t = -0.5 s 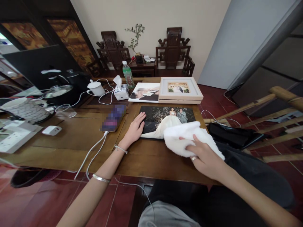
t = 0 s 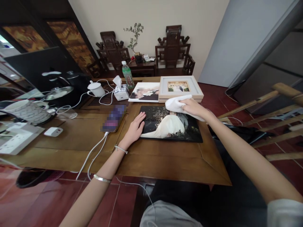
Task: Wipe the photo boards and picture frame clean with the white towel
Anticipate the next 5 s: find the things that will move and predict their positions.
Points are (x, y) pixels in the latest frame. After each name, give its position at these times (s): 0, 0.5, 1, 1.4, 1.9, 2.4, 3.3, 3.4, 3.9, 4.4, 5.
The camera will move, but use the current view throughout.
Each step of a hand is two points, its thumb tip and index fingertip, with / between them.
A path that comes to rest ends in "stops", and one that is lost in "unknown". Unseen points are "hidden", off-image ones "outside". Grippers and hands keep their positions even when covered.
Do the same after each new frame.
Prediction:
white towel: (181, 105) (189, 126) (191, 135) (180, 107) (184, 120) (174, 119) (170, 135) (170, 138) (164, 105) (163, 121) (174, 114)
right hand: (185, 108)/(179, 110) (191, 142)/(181, 140) (196, 150)/(183, 148) (184, 112)/(177, 114) (184, 133)/(174, 132) (175, 129)/(164, 129) (167, 151)/(158, 151) (168, 154)/(159, 156) (159, 108)/(155, 109) (158, 134)/(151, 131) (171, 122)/(164, 122)

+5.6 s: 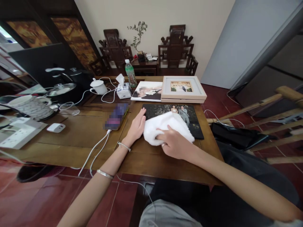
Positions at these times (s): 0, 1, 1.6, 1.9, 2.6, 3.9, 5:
white towel: (167, 128) (162, 104) (193, 128) (192, 129) (185, 107) (187, 106) (185, 105)
left hand: (145, 116)/(147, 109) (148, 119)/(150, 114) stops
right hand: (166, 143)/(157, 144) (161, 108)/(155, 109) (195, 145)/(184, 142) (198, 143)/(187, 143) (189, 112)/(184, 114) (190, 114)/(183, 115) (187, 107)/(183, 109)

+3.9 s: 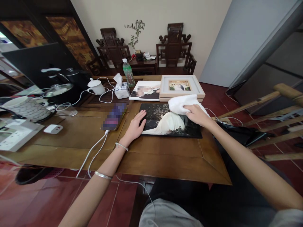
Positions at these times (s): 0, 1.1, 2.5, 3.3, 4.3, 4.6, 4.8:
white towel: (186, 105) (183, 104) (170, 102) (173, 131) (166, 123) (170, 136) (169, 128)
right hand: (188, 113)/(181, 114) (185, 105)/(181, 108) (170, 105)/(165, 107) (171, 146)/(162, 145) (161, 137)/(154, 135) (167, 154)/(158, 152) (167, 139)/(160, 142)

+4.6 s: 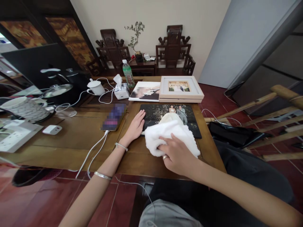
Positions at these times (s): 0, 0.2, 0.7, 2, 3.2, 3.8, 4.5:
white towel: (170, 137) (169, 129) (162, 106) (157, 105) (194, 136) (182, 107) (190, 130)
left hand: (145, 120)/(147, 113) (145, 120)/(147, 113) (140, 116)/(142, 109) (146, 120)/(149, 114) stops
right hand: (167, 154)/(158, 153) (167, 140)/(160, 142) (154, 113)/(148, 111) (154, 108)/(148, 109) (198, 152)/(186, 150) (185, 110)/(181, 113) (193, 142)/(185, 145)

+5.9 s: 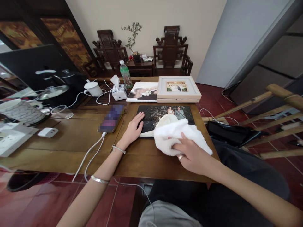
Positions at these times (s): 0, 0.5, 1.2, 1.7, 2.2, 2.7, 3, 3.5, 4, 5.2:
white towel: (179, 136) (169, 106) (172, 138) (165, 112) (173, 133) (174, 108) (152, 105) (186, 107) (187, 135) (186, 130)
right hand: (181, 152)/(168, 152) (170, 111)/(165, 114) (171, 155)/(160, 153) (157, 121)/(151, 119) (179, 146)/(170, 149) (169, 114)/(163, 116) (148, 110)/(141, 110) (185, 115)/(179, 114) (191, 150)/(181, 149) (189, 145)/(179, 144)

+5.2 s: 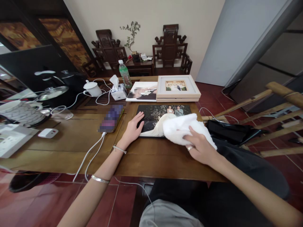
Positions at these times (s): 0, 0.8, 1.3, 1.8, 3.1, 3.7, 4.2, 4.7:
white towel: (186, 129) (184, 110) (182, 128) (170, 103) (162, 102) (166, 134) (163, 107) (165, 129)
right hand: (189, 144)/(179, 144) (184, 117)/(179, 119) (184, 139)/(176, 141) (171, 104)/(168, 106) (158, 106)/(154, 108) (164, 149)/(157, 151) (154, 116)/(148, 113) (169, 143)/(162, 149)

